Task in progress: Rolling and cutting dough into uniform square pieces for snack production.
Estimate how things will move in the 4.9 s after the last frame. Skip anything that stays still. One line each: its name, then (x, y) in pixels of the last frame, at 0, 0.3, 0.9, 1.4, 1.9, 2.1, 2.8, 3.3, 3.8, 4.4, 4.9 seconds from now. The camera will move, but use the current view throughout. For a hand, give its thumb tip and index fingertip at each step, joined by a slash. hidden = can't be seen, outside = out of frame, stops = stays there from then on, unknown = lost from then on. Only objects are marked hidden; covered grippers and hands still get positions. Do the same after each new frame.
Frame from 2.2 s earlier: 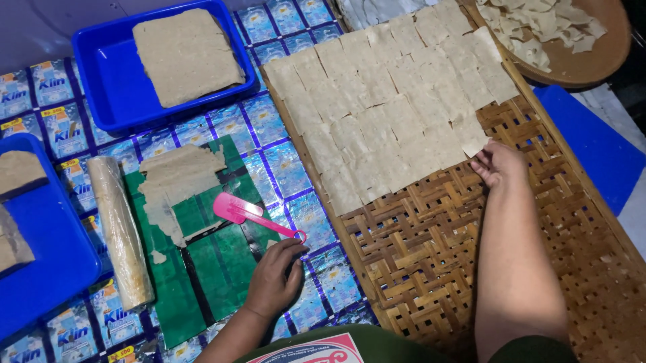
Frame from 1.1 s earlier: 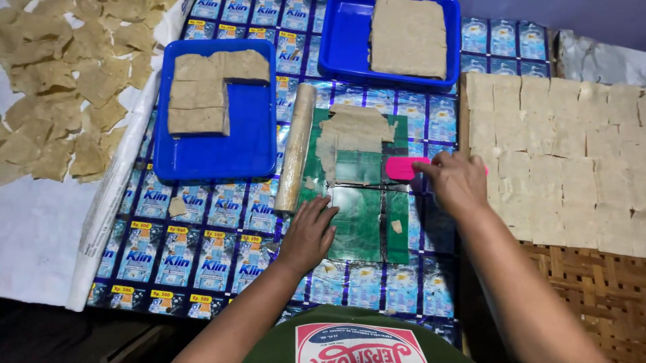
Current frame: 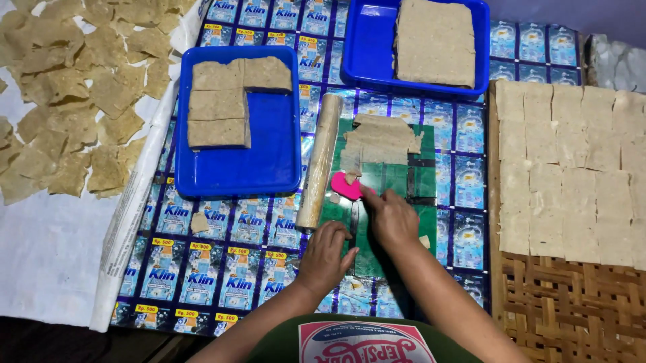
pink plastic spatula: (361, 193) (391, 163) (443, 188) (453, 146) (417, 103) (413, 110) (374, 154) (405, 163) (415, 156) (454, 203) (440, 215)
ragged sheet of dough: (381, 141) (386, 135) (387, 128) (387, 128) (388, 123) (388, 124) (386, 137) (384, 133) (392, 135) (382, 132) (382, 132)
left hand: (358, 248)/(349, 239) (368, 283)/(370, 239) (366, 276)/(375, 247) (367, 257)/(374, 234) (367, 263)/(375, 236) (368, 260)/(376, 235) (367, 258)/(375, 230) (372, 211)/(350, 231) (384, 148)/(385, 118) (379, 216)/(374, 181) (364, 231)/(366, 198)
right hand: (374, 206)/(361, 194) (396, 167)/(393, 162) (431, 200)/(437, 200) (451, 154)/(454, 153) (418, 108)/(420, 112) (418, 116)/(408, 104) (376, 156)/(382, 168) (406, 168)/(415, 179) (418, 158)/(419, 172) (439, 209)/(451, 216) (428, 224)/(437, 227)

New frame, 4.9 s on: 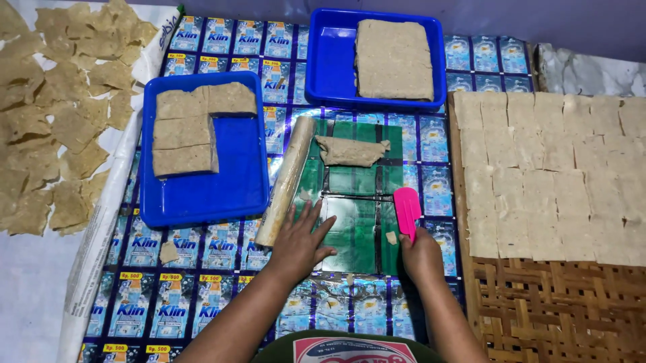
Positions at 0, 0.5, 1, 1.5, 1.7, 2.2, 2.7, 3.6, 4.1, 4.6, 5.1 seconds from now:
pink plastic spatula: (411, 228) (414, 253) (407, 272) stops
plastic-wrapped rolling pin: (286, 180) (299, 175) (340, 178) (346, 155) (346, 157) (349, 158) (343, 169) (335, 199) (329, 176) (334, 163) (335, 179)
ragged sheet of dough: (351, 151) (351, 151) (351, 151) (351, 151) (351, 151) (351, 151) (342, 159) (341, 168) (329, 166) (334, 179) (338, 166)
left hand: (335, 252)/(335, 219) (301, 212)/(283, 199) (311, 205)/(311, 175) (326, 154)/(314, 144) (320, 146)/(310, 146) (317, 139)/(309, 129) (314, 150)/(312, 124) (309, 207)/(301, 179) (303, 152)/(289, 128) (297, 125)/(285, 92) (303, 165)/(297, 143)
right hand: (400, 238)/(410, 240) (409, 261)/(423, 238) (360, 180)/(382, 156) (375, 138)/(387, 146) (378, 142)/(388, 150) (387, 143)/(396, 129) (372, 152)/(379, 125) (359, 212)/(379, 179) (353, 158)/(363, 130) (358, 122)/(374, 96) (360, 166)/(376, 146)

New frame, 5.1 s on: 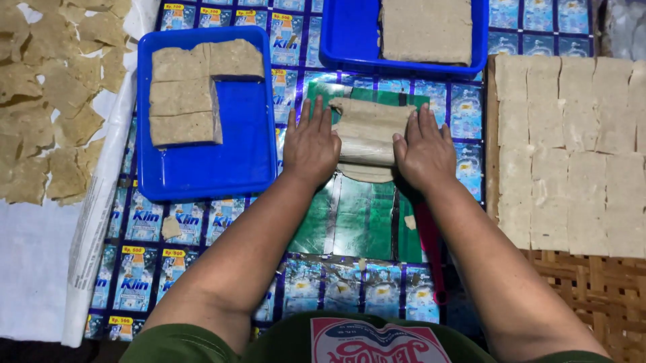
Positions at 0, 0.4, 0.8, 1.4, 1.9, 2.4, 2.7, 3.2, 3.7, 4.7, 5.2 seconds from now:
plastic-wrapped rolling pin: (366, 151) (366, 180) (369, 195) (368, 157) (374, 135) (370, 155) (372, 157) (367, 133) (367, 135) (458, 150) (367, 160)
green plastic mat: (361, 183) (361, 183) (361, 183) (361, 183) (361, 183) (361, 183) (361, 183) (361, 183) (361, 183) (368, 175) (372, 173)
ragged sheet of dough: (369, 136) (373, 149) (379, 150) (370, 146) (370, 156) (374, 135) (374, 138) (365, 156) (367, 148) (374, 140) (374, 140)
left hand: (333, 134)/(327, 109) (332, 186)/(329, 161) (327, 197)/(334, 176) (349, 142)/(334, 113) (342, 98)/(339, 62) (342, 162)/(340, 134) (347, 164)/(339, 133) (338, 99)/(331, 67) (342, 122)/(337, 98) (314, 208)/(300, 204) (336, 169)/(334, 149)
right hand: (394, 137)/(413, 115) (399, 182)/(418, 154) (416, 212)/(414, 182) (392, 150)/(416, 124) (398, 98)/(419, 66) (393, 162)/(421, 129) (390, 168)/(419, 134) (391, 102)/(409, 69) (390, 124)/(405, 94) (465, 211)/(487, 188) (408, 179)/(406, 152)

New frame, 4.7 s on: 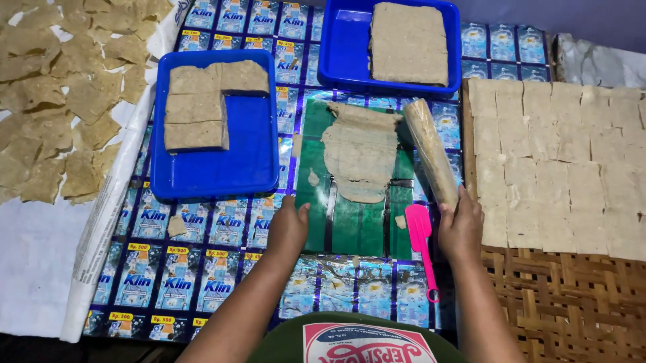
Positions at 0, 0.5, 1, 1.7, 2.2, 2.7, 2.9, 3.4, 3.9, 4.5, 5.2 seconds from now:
pink plastic spatula: (424, 248) (424, 248) (424, 248) (424, 248) (428, 242) (432, 235) (438, 237) (408, 215) (400, 200) (396, 170) (362, 197)
plastic-wrapped rolling pin: (434, 156) (356, 163) (362, 145) (356, 143) (357, 156) (332, 126) (312, 141) (307, 150) stops
ragged sheet of dough: (361, 151) (361, 151) (360, 158) (357, 151) (361, 133) (368, 144) stops
left hand: (308, 206)/(295, 204) (329, 164)/(327, 149) (342, 127)/(331, 104) (334, 133)/(328, 110) (337, 169)/(328, 137) (329, 177)/(314, 143) (322, 177)/(318, 148) (372, 236)/(369, 199) (370, 251)/(372, 217) (367, 241)/(367, 214) (356, 231)/(353, 220)
right hand: (442, 209)/(460, 188) (391, 181)/(389, 157) (384, 123)/(390, 103) (379, 127)/(392, 102) (377, 183)/(390, 152) (427, 227)/(450, 225) (434, 228)/(448, 231) (406, 193)/(412, 199) (398, 177)/(404, 180) (396, 148)/(405, 150) (360, 175)/(369, 176)

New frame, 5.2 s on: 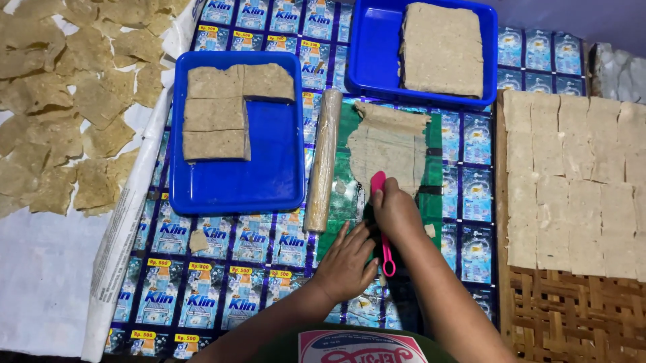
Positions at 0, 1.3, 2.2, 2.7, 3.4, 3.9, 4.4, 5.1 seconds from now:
pink plastic spatula: (383, 220) (404, 164) (477, 166) (449, 158) (417, 156) (469, 193) (446, 192) (409, 174)
right hand: (379, 194)/(388, 194) (401, 149)/(401, 144) (444, 162)/(446, 163) (416, 158)/(419, 156) (390, 156)/(389, 153) (437, 188)/(436, 189) (414, 188)/(415, 189) (403, 170)/(406, 169)

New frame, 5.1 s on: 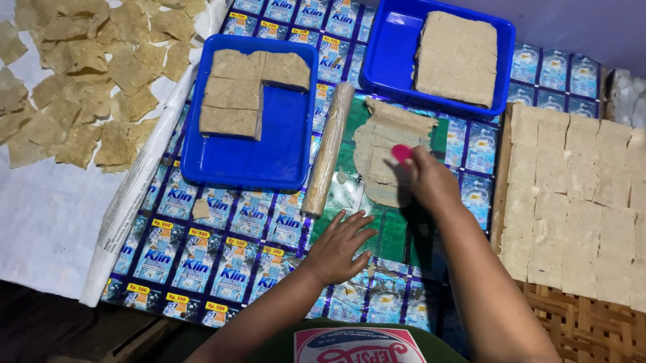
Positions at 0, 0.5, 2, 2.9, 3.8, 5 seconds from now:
pink plastic spatula: (414, 168) (453, 210) (457, 195) (434, 196) (426, 178) (426, 178)
thin dough square: hidden hidden (397, 164) (377, 151) (376, 194) (487, 243)
left hand: (369, 253)/(376, 232) (369, 252)/(376, 232) (378, 209)/(386, 198) (372, 143)/(370, 142) (371, 188)/(379, 184) (470, 219)/(472, 222)
right hand: (408, 164)/(412, 164) (439, 205)/(428, 193) (454, 192)/(441, 189) (428, 202)/(437, 177) (399, 187)/(391, 181) (511, 255)/(515, 255)

